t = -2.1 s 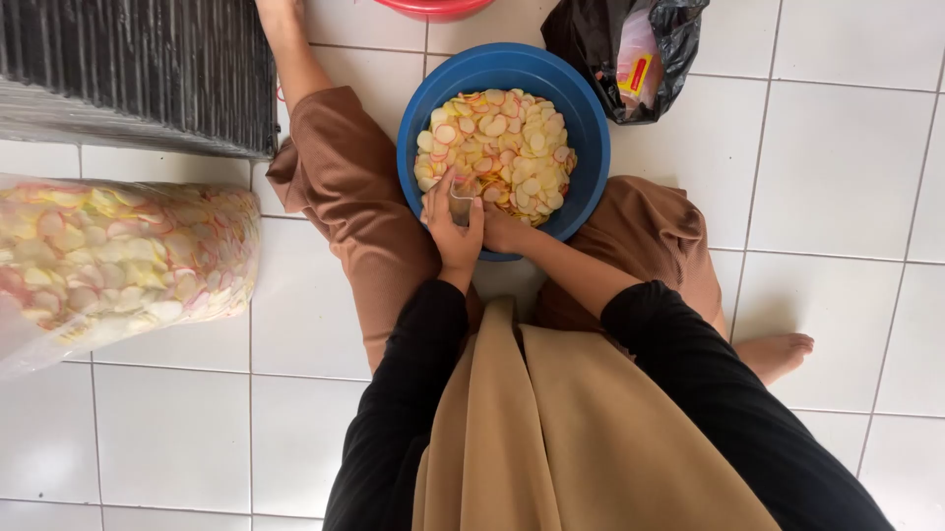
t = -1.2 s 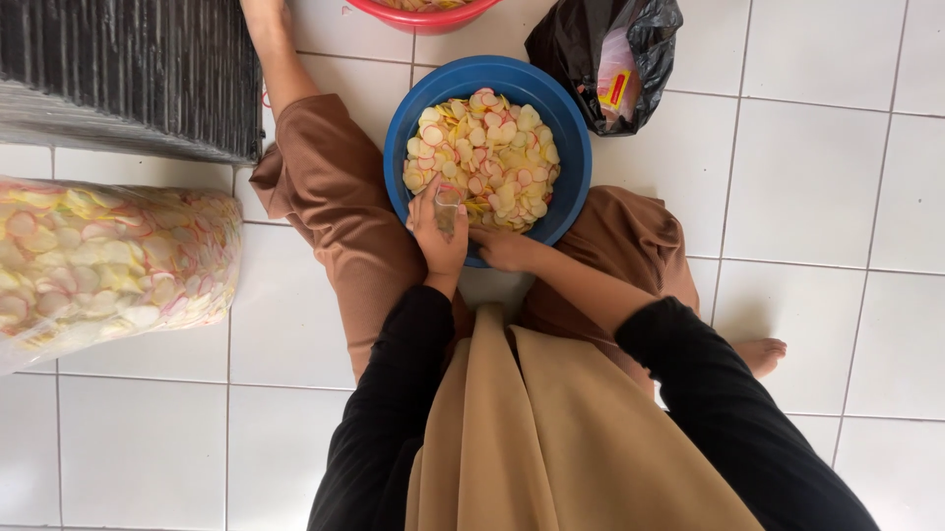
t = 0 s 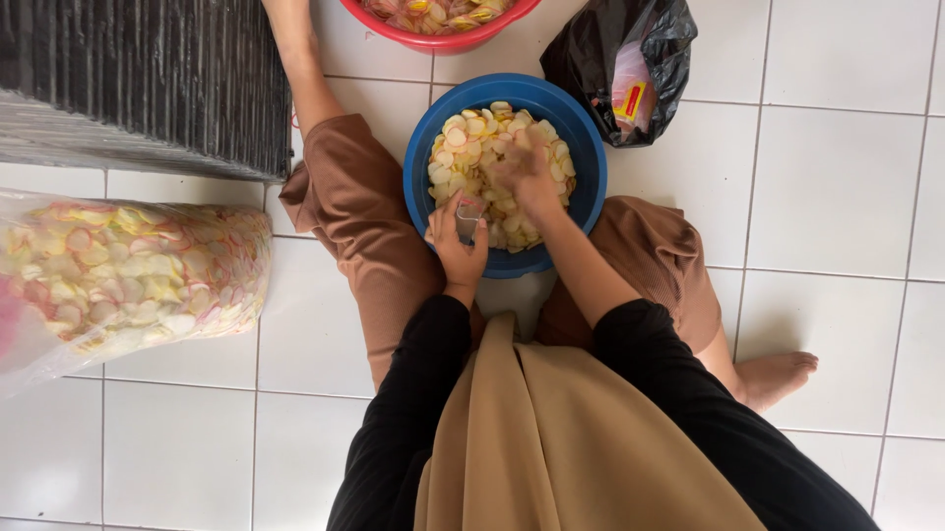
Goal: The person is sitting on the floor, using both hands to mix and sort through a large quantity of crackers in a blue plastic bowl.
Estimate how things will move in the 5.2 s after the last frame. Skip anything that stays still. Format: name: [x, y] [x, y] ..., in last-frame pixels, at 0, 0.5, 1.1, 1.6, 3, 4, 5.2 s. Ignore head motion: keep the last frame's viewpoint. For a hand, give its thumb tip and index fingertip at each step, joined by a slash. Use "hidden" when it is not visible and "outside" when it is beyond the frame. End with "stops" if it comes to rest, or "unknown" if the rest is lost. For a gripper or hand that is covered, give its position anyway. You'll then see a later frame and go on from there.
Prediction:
small clear plastic bag: [468, 223] [467, 221] [465, 223] [464, 219] [486, 210] [495, 215] [495, 213]
left hand: [478, 217]/[461, 191] [477, 216]/[461, 190] [475, 216]/[459, 191] [475, 215]/[456, 187] [497, 212]/[492, 175] [499, 221]/[503, 179] [497, 222]/[496, 178]
right hand: [501, 180]/[537, 127] [489, 221]/[457, 173] [508, 187]/[497, 174] [489, 169]/[488, 121] [512, 184]/[510, 179] [507, 201]/[502, 187] [501, 204]/[499, 194]

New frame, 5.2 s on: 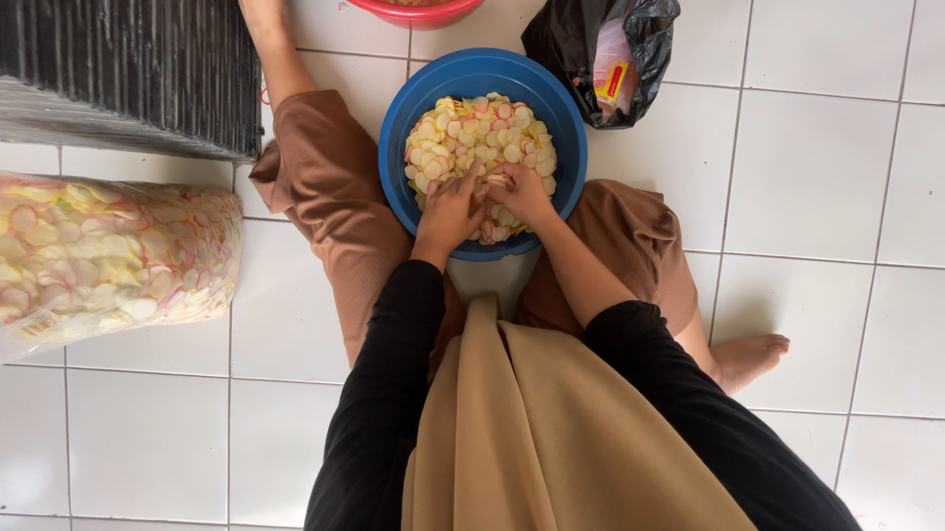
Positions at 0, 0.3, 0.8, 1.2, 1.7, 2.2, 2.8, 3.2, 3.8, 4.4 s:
small clear plastic bag: [478, 195] [479, 193] [480, 195] [460, 180] [474, 190] [479, 194] [480, 195] [480, 195] [448, 176] [453, 179]
left hand: [481, 204]/[479, 158] [477, 202]/[475, 157] [478, 202]/[482, 158] [470, 180]/[452, 142] [480, 198]/[470, 158] [485, 206]/[480, 170] [480, 206]/[481, 175] [477, 205]/[481, 166] [455, 179]/[435, 139] [465, 184]/[429, 137]
right hand: [484, 186]/[482, 175] [490, 185]/[480, 174] [491, 190]/[492, 190] [511, 155]/[500, 153] [503, 175]/[503, 158] [498, 187]/[487, 169] [494, 190]/[482, 178] [492, 195]/[472, 186] [516, 156]/[507, 141] [488, 170]/[483, 161]

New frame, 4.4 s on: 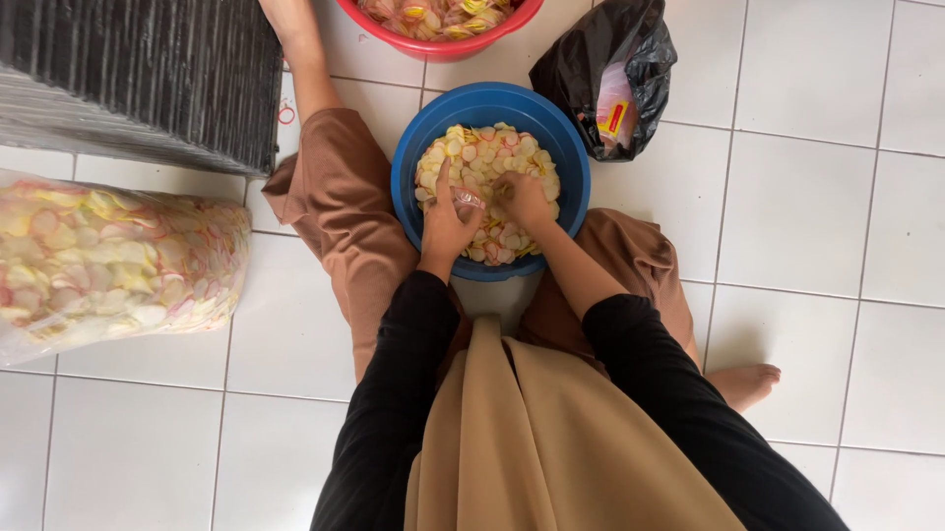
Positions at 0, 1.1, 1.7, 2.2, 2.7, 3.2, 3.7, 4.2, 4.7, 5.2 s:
small clear plastic bag: [465, 201] [483, 216] [488, 216] [489, 217] stops
left hand: [476, 206]/[444, 161] [490, 222]/[488, 189] [492, 226]/[494, 190] [495, 232]/[499, 187] [494, 228]/[496, 182] [491, 227]/[487, 177] [485, 225]/[480, 173] [489, 226]/[485, 175] [491, 231]/[492, 182] [489, 223]/[487, 175]
right hand: [496, 195]/[492, 186] [504, 218]/[490, 206] [511, 209]/[493, 199] [495, 213]/[496, 207] [495, 213]/[496, 199] [497, 208]/[490, 194] [490, 216]/[477, 201] [493, 219]/[484, 204] [488, 220]/[483, 214] [487, 217]/[477, 214]

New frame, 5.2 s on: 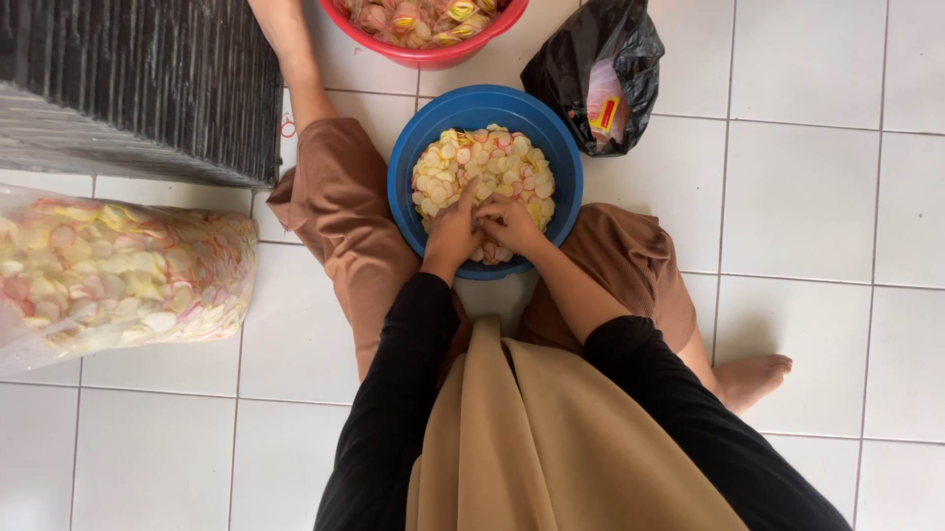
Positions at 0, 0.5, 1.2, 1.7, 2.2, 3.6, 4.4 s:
small clear plastic bag: [480, 224] [456, 207] [470, 211] [477, 218] [478, 217] [479, 202] [425, 21]
left hand: [482, 223]/[477, 176] [466, 205]/[447, 170] [473, 218]/[461, 168] [481, 222]/[476, 172] [478, 219]/[476, 172] [466, 200]/[421, 157] [464, 209]/[449, 183]
right hand: [479, 218]/[469, 216] [479, 241]/[471, 195] [493, 198]/[491, 183] [478, 217]/[475, 202] [479, 212]/[480, 199] [496, 187]/[490, 189] [423, 38]/[409, 26]

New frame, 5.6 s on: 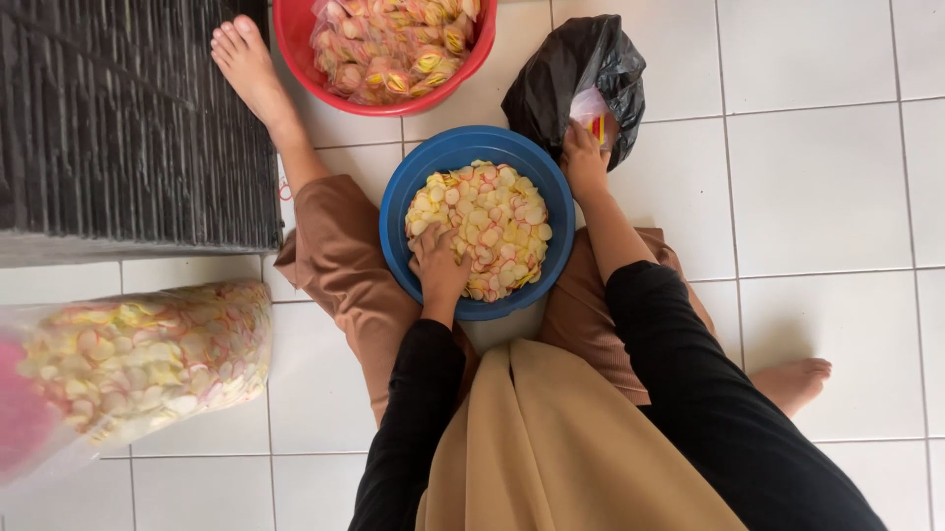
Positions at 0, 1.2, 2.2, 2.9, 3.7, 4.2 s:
small clear plastic bag: hidden [583, 100] [469, 252] [463, 254] [462, 254] [481, 260]
left hand: [466, 253]/[458, 233] [465, 252]/[459, 236] [480, 262]/[482, 254] [480, 253]/[470, 246] [476, 240]/[463, 239] [503, 271]/[480, 232]
right hand: [565, 156]/[563, 137] [568, 121]/[572, 98] [474, 235]/[463, 238] [475, 253]/[471, 246] [480, 243]/[477, 238] [479, 255]/[479, 246]

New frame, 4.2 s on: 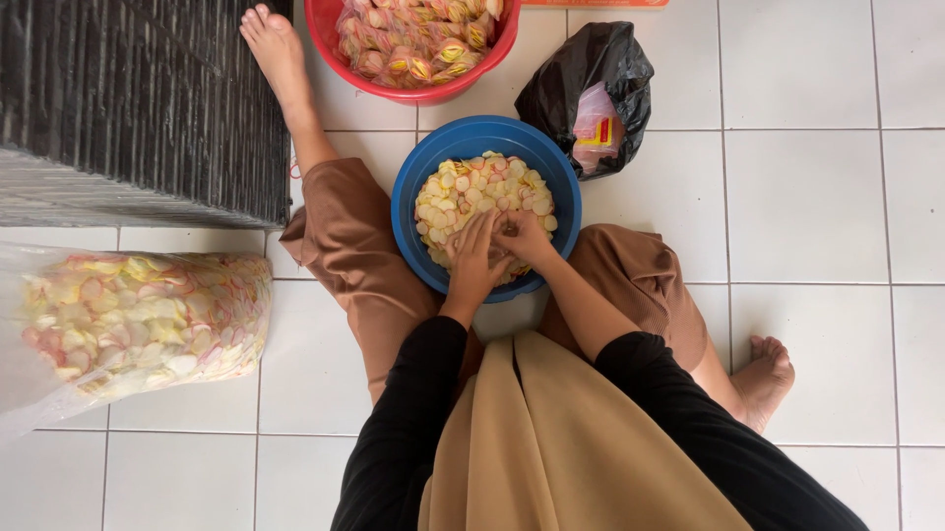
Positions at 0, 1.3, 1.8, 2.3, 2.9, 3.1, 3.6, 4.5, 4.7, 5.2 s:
small clear plastic bag: [492, 240] [468, 239] [472, 242] [479, 240] stops
handful of round crackers: hidden hidden [510, 206] [510, 212] [507, 209] [503, 212] [496, 219] stops
left hand: [513, 252]/[494, 210] [486, 237]/[454, 206] [485, 245]/[450, 207] [487, 247]/[461, 208] [490, 245]/[464, 208] [490, 243]/[466, 208] [494, 244]/[472, 207] [484, 249]/[475, 207] [487, 245]/[471, 206] [488, 243]/[476, 205]
right hand: [488, 236]/[489, 228] [491, 262]/[481, 236] [495, 213]/[496, 208] [505, 219]/[505, 208] [496, 216]/[498, 206] [490, 216]/[495, 208] [487, 229]/[488, 225] [489, 235]/[488, 230] [490, 231]/[490, 229] [492, 231]/[493, 238]

